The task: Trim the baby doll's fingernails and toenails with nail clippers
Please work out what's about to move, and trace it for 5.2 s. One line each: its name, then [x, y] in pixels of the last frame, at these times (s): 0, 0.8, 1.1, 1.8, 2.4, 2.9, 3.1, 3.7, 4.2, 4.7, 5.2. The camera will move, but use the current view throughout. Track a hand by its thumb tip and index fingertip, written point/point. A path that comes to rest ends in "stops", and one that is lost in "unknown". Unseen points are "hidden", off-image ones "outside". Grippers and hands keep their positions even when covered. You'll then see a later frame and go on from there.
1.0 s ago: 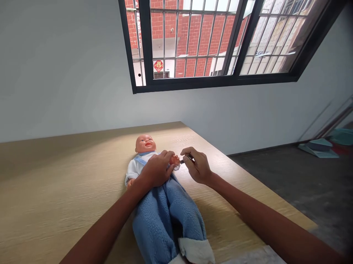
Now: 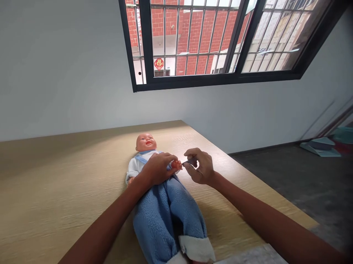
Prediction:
baby doll in blue overalls: [162, 189] [161, 179] [153, 169] [153, 169] [152, 171] [152, 170] [152, 168] [149, 164] stops
metal nail clippers: [189, 162] [182, 160] [176, 163] [173, 169] [172, 170] [171, 172] [171, 172] [163, 208] [164, 232] [160, 239] [163, 208]
left hand: [179, 166]/[178, 163] [173, 246]/[174, 189] [154, 197]/[154, 188] [156, 189]/[158, 191] [144, 174]/[147, 182] [154, 246]/[159, 214] [154, 229]/[155, 205] [156, 211]/[156, 196] [153, 201]/[152, 199] [153, 201]/[152, 200] [154, 204]/[154, 199]
right hand: [184, 162]/[185, 158] [180, 167]/[180, 159] [175, 172]/[172, 164] [173, 176]/[171, 170] [172, 178]/[170, 170] [171, 179]/[172, 169] [170, 181]/[172, 169] [164, 217]/[159, 203] [168, 222]/[152, 222] [162, 228]/[146, 223] [170, 213]/[162, 203]

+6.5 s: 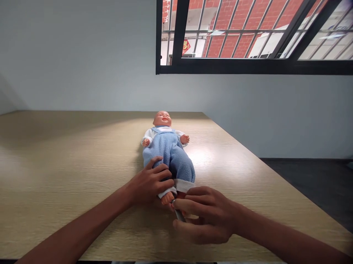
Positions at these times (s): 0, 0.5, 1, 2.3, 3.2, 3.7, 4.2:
metal nail clippers: [179, 213] [176, 219] [175, 218] [173, 220] stops
left hand: [174, 194]/[171, 186] [172, 192]/[172, 186] [173, 193]/[173, 185] [172, 192]/[172, 185] [172, 188]/[172, 185] stops
right hand: [186, 218]/[175, 222] [181, 229]/[173, 221] [180, 231]/[172, 214] [177, 238]/[169, 216] [178, 240]/[169, 220] [178, 244]/[170, 221] [176, 243]/[168, 222]

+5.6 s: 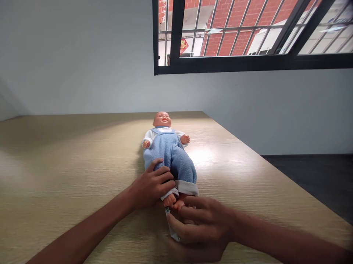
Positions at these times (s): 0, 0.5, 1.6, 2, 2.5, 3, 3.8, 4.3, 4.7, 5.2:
metal nail clippers: [171, 224] [171, 224] [201, 221] [202, 224] [200, 229] [201, 228] [199, 223] [198, 218] [196, 220] [193, 214]
left hand: [172, 189]/[173, 186] [173, 192]/[173, 187] [178, 201]/[170, 203] [178, 198]/[170, 201] stops
right hand: [177, 248]/[168, 236] [177, 244]/[169, 236] [200, 228]/[198, 212] [202, 232]/[214, 224] [199, 235]/[203, 226] [198, 236]/[203, 227] [195, 231]/[198, 220] [198, 222]/[185, 205] [197, 228]/[184, 206] [192, 212]/[184, 208]

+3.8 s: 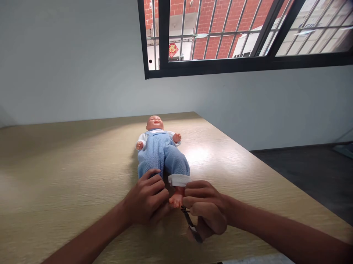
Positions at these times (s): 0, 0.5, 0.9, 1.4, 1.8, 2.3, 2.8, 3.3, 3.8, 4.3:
metal nail clippers: [191, 224] [188, 219] [187, 222] [185, 216] [181, 214] [176, 220] [183, 241] [178, 229] [175, 227] [179, 231]
right hand: [187, 232]/[190, 221] [188, 223]/[176, 208] [187, 229]/[176, 208] [183, 214]/[176, 211] [179, 209]/[174, 208] [175, 211]/[166, 206] [187, 234]/[193, 241] [185, 245]/[173, 248] [174, 241]/[168, 242] [179, 229]/[173, 216]

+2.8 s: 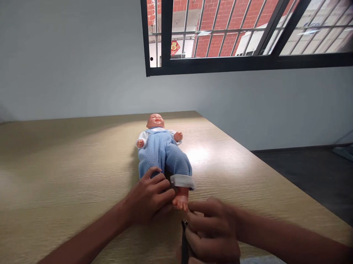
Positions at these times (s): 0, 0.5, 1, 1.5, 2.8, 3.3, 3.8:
metal nail clippers: [184, 241] [179, 228] [175, 226] [180, 230] [174, 205] [171, 207] [176, 206]
left hand: [175, 201]/[169, 201] [175, 202]/[168, 201] [174, 200]/[169, 201] [174, 200]/[169, 201] [173, 200]/[167, 202] [168, 199]/[165, 203] [169, 206]/[166, 203]
right hand: [188, 234]/[194, 241] [186, 244]/[174, 248] [175, 240]/[168, 241] [180, 228]/[175, 215] [177, 204]/[168, 196] [173, 212]/[163, 194] [180, 211]/[170, 188]

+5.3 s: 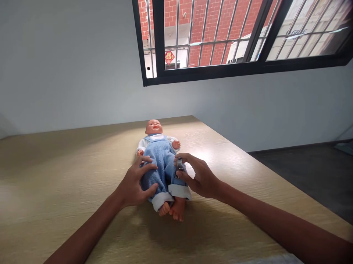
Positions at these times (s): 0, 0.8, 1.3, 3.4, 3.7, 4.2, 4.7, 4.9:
metal nail clippers: [180, 164] [188, 242] [179, 234] [181, 250] [179, 251] [177, 252] stops
left hand: [156, 184]/[158, 169] [174, 231]/[178, 204] [173, 222]/[175, 203] [173, 224]/[172, 207] stops
right hand: [178, 171]/[176, 159] [190, 239]/[185, 245] [186, 247]/[194, 250] outside/[182, 245] outside/[179, 249] outside/[179, 250] [179, 260]/[175, 245] [178, 254]/[175, 246]

